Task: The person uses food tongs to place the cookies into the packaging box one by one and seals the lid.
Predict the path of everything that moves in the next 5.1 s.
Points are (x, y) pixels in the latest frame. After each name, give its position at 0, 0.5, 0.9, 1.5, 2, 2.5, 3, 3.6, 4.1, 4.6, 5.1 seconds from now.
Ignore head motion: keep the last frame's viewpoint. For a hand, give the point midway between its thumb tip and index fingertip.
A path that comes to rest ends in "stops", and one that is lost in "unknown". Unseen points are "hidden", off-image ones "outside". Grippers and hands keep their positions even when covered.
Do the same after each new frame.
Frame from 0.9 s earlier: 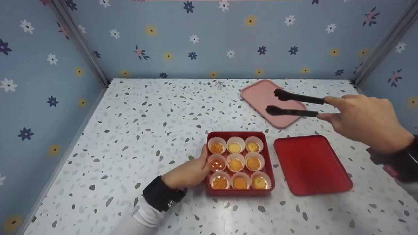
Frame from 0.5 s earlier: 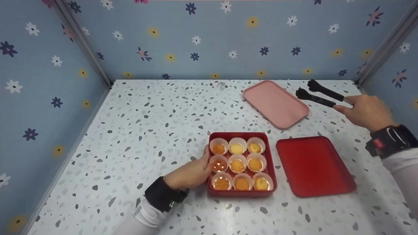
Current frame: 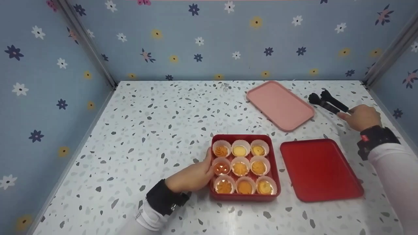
red square box lid: (321, 169) (321, 169) (321, 169) (321, 169) (321, 169) (321, 169) (321, 169) (317, 166) (314, 143) (274, 117) (245, 116)
left hand: (210, 151) (210, 152) (210, 151) (210, 151) (211, 151) (211, 150) (211, 151) (211, 151) (211, 150) (211, 123) (210, 112)
right hand: (340, 110) (338, 114) (336, 122) (335, 123) (341, 117) (339, 130) (337, 153) (334, 154) (334, 133) (297, 106) (269, 104)

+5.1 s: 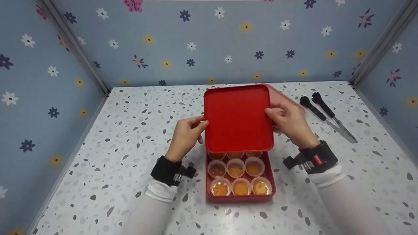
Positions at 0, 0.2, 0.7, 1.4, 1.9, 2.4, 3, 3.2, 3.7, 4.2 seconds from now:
red square box lid: (238, 118) (238, 117) (240, 116) (234, 126) (242, 154) (239, 166) stops
left hand: (204, 115) (202, 115) (197, 116) (197, 116) (209, 142) (209, 155) stops
right hand: (261, 106) (263, 107) (268, 116) (261, 118) (263, 144) (260, 155) stops

